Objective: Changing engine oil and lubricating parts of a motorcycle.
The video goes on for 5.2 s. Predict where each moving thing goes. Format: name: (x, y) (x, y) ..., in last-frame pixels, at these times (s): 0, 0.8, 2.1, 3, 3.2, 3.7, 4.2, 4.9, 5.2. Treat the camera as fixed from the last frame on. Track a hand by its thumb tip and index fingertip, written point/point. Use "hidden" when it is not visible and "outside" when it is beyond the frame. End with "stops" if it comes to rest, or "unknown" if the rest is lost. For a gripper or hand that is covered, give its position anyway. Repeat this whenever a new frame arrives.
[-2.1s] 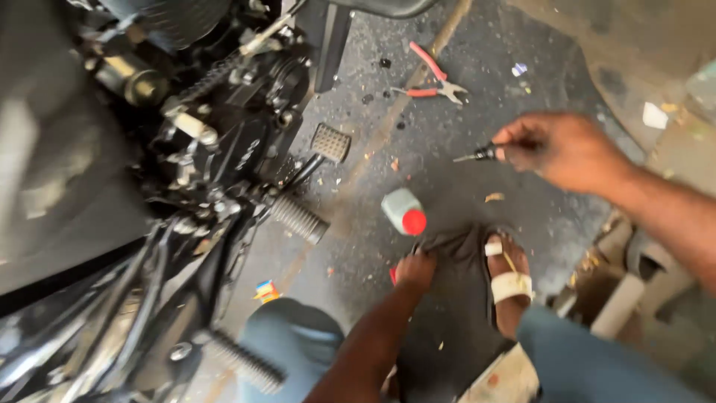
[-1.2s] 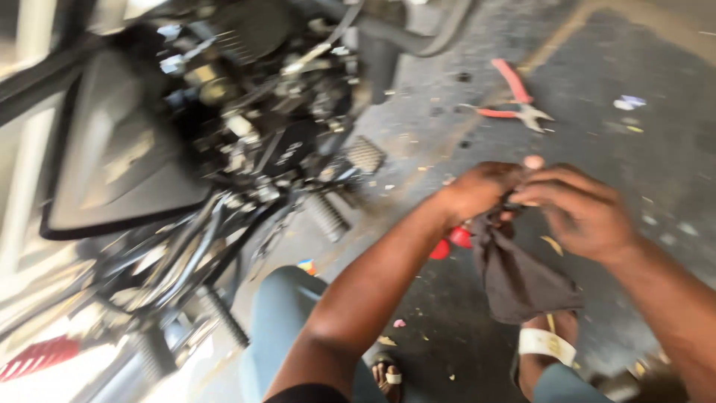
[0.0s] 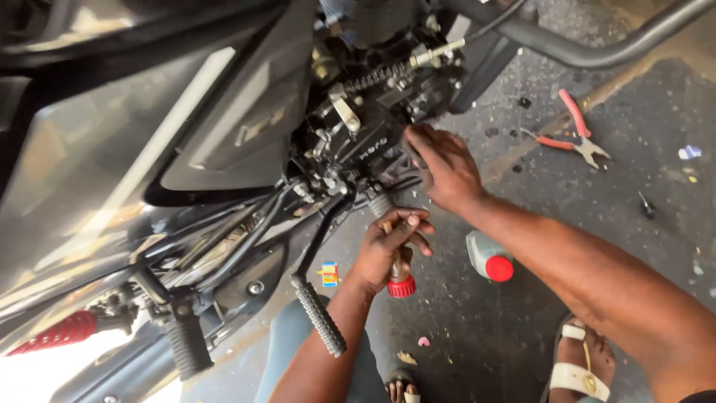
grey-green engine oil bottle: (487, 253) (487, 253) (518, 265) outside (491, 380) (492, 286) (485, 241) (533, 200) (519, 202)
red bottle cap: (499, 269) (499, 269) (558, 245) (573, 297) (578, 313) (657, 191) (685, 143) stops
amber pouring spout with red collar: (399, 272) (385, 244) hidden hidden (487, 337) (468, 292) (487, 271) (511, 245) (501, 244)
dark grey rag: (416, 139) (412, 144) (648, 208) (648, 208) (648, 208) (648, 208) (591, 201) (589, 222) (588, 248)
round foil bottle seal: hidden hidden hidden hidden hidden (525, 270) (494, 232) (544, 197) (529, 194)
left hand: (414, 218)/(425, 215) (339, 194)/(380, 198) (551, 285)/(555, 236) (528, 349)/(559, 313) (504, 360)/(554, 347) (514, 306)/(534, 271) (515, 253)/(499, 213) (542, 219)/(534, 182) (536, 213)/(525, 177)
right hand: (428, 158)/(413, 128) (427, 147)/(420, 129) (573, 276)/(567, 249) (569, 340)/(590, 332) (591, 361)/(574, 320) (650, 191)/(648, 172) (558, 222)/(553, 205) (563, 221)/(583, 195) (534, 208)/(544, 188)

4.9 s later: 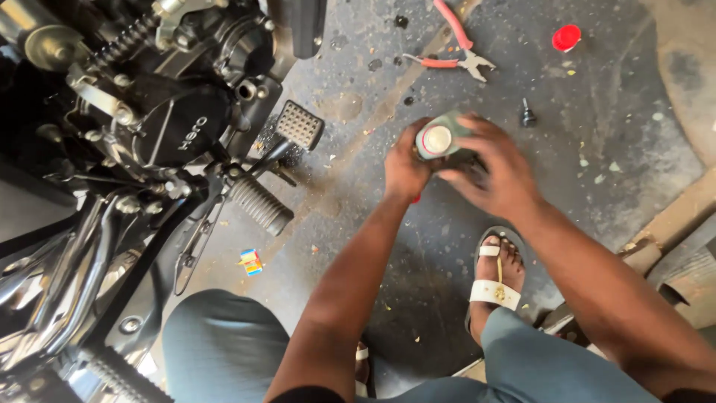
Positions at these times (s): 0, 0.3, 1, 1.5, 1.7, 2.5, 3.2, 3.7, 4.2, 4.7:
grey-green engine oil bottle: (443, 135) (428, 139) (426, 138) (426, 147) (419, 147) (426, 144) (432, 139) (438, 138) (438, 136) (454, 145)
amber pouring spout with red collar: (416, 198) (407, 199) (403, 199) (399, 201) (401, 202) (403, 198) (408, 198) (403, 201) (405, 155) (438, 140)
dark grey rag: (470, 167) (484, 189) stops
round foil bottle seal: (437, 139) (422, 140) (421, 139) (417, 146) (418, 146) (423, 143) (442, 126) (472, 178) hidden hidden
left hand: (440, 162)/(424, 126) (434, 158)/(415, 121) (434, 160)/(417, 122) (433, 162)/(415, 123) (435, 161)/(417, 125) (438, 159)/(423, 122) (438, 158)/(423, 125) (440, 161)/(420, 122) (393, 114)/(396, 106) (460, 131)/(451, 116)
right hand: (450, 167)/(462, 136) (425, 157)/(427, 135) (424, 157)/(424, 144) (435, 143)/(417, 140) (444, 147)/(429, 146) (448, 142)/(432, 141) (447, 127)/(448, 126) (481, 163)/(481, 149) (444, 159)/(443, 109) (447, 160)/(445, 117)

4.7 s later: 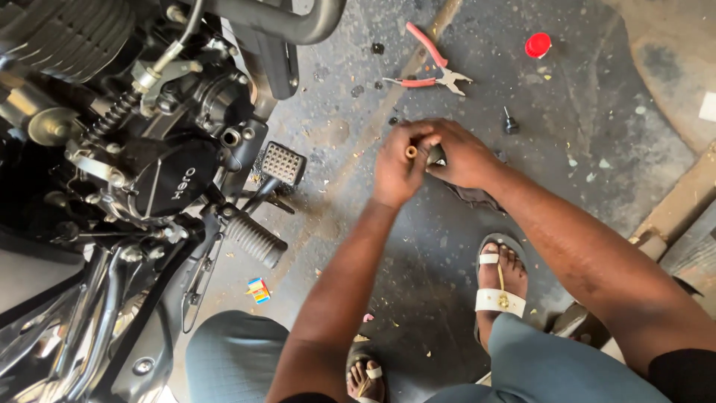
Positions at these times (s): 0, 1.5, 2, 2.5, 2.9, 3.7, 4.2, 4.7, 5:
grey-green engine oil bottle: (434, 154) (529, 190) (538, 216) (510, 227) (493, 227) (484, 233) (490, 218) (483, 267) (482, 246)
amber pouring spout with red collar: (413, 153) (476, 139) (491, 173) (480, 169) (427, 174) (433, 219) (444, 158) (428, 235) (450, 205)
left hand: (433, 143)/(422, 130) (558, 174)/(466, 75) (591, 230)/(567, 91) (554, 284)/(574, 137) (513, 204)/(491, 99) (549, 302)/(457, 120) (534, 251)/(504, 109) (469, 304)/(536, 220) (528, 310)/(566, 217)
right hand: (430, 169)/(421, 130) (503, 222)/(555, 162) (512, 243)/(562, 182) (484, 265)/(511, 202) (471, 253)/(503, 172) (470, 267)/(487, 188) (459, 259)/(483, 180) (468, 294)/(478, 234) (466, 274)/(478, 205)

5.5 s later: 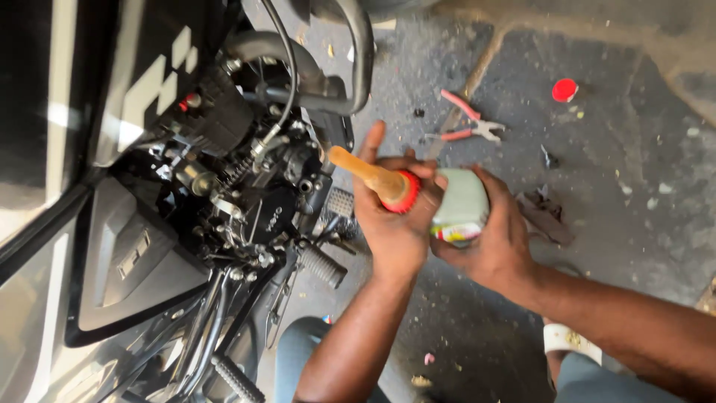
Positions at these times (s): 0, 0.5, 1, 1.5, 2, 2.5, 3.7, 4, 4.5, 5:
grey-green engine oil bottle: (458, 207) (473, 224) (429, 220) (426, 183) (420, 174) (394, 190) (379, 194) (374, 189) (388, 166) (397, 153)
amber pouring spout with red collar: (380, 180) (401, 190) (346, 191) (337, 184) (328, 186) (298, 193) (289, 189) (286, 188) (299, 185) (306, 185)
left hand: (444, 182)/(378, 131) (438, 228)/(440, 180) (373, 201)/(351, 177) (315, 183)/(326, 186) (321, 194)/(331, 196) (360, 205)/(386, 198) (341, 209)/(377, 206) (343, 200)/(379, 196) (331, 179)/(351, 177) (319, 184)/(330, 182)
right hand: (432, 241)/(482, 169) (468, 254)/(475, 193) (447, 255)/(437, 194) (452, 208)/(433, 146) (439, 188)/(414, 127) (388, 192)/(392, 158) (374, 174)/(374, 181) (365, 167)/(368, 155) (387, 148)/(389, 135) (415, 158)/(423, 102)

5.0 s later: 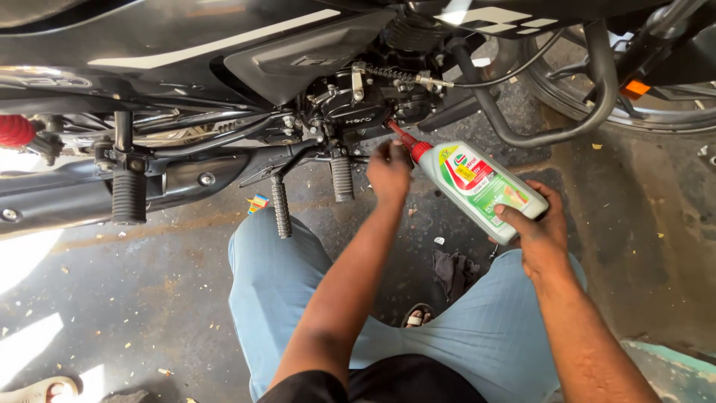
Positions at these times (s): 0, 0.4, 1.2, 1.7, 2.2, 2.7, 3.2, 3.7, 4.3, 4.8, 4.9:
left hand: (404, 143)/(403, 145) (399, 132)/(400, 129) stops

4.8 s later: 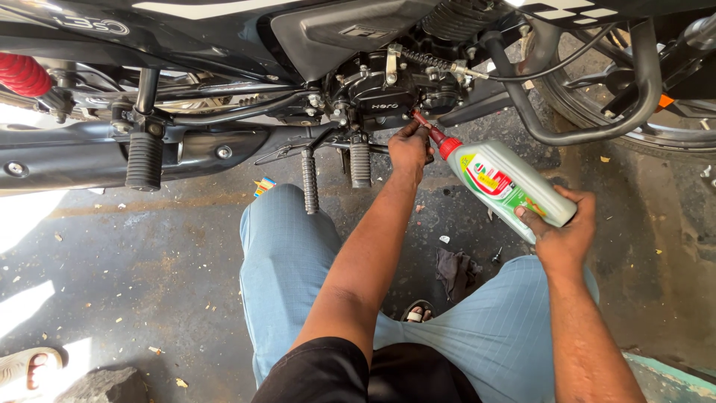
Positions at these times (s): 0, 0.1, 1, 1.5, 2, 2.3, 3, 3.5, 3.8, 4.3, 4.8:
grey-green engine oil bottle: (512, 188) (513, 187) (514, 187) (508, 177) (478, 161) (484, 163) (492, 171) (503, 173) (513, 177) (513, 180) (516, 187)
amber pouring spout with red collar: (436, 134) (436, 133) (438, 134) (431, 126) (420, 119) (422, 119) (423, 123) (428, 127) (433, 131) (434, 131) (440, 133)
left hand: (428, 126)/(426, 120) (427, 125)/(426, 120) (428, 127)/(427, 120) (436, 131)/(434, 134) (478, 161)/(473, 165) (479, 155)/(478, 159) (444, 135)/(450, 146) (431, 122)/(434, 125) (435, 129)/(433, 122) (435, 130)/(431, 118) (439, 131)/(429, 118)
right hand: (520, 209)/(557, 192) (520, 208)/(559, 186) (523, 206)/(555, 188) (530, 193)/(558, 169) (489, 217)/(537, 154) (494, 209)/(534, 157) (509, 184)/(512, 170) (520, 190)/(550, 165) (520, 197)/(568, 178) (518, 205)/(560, 191) (520, 211)/(560, 203)

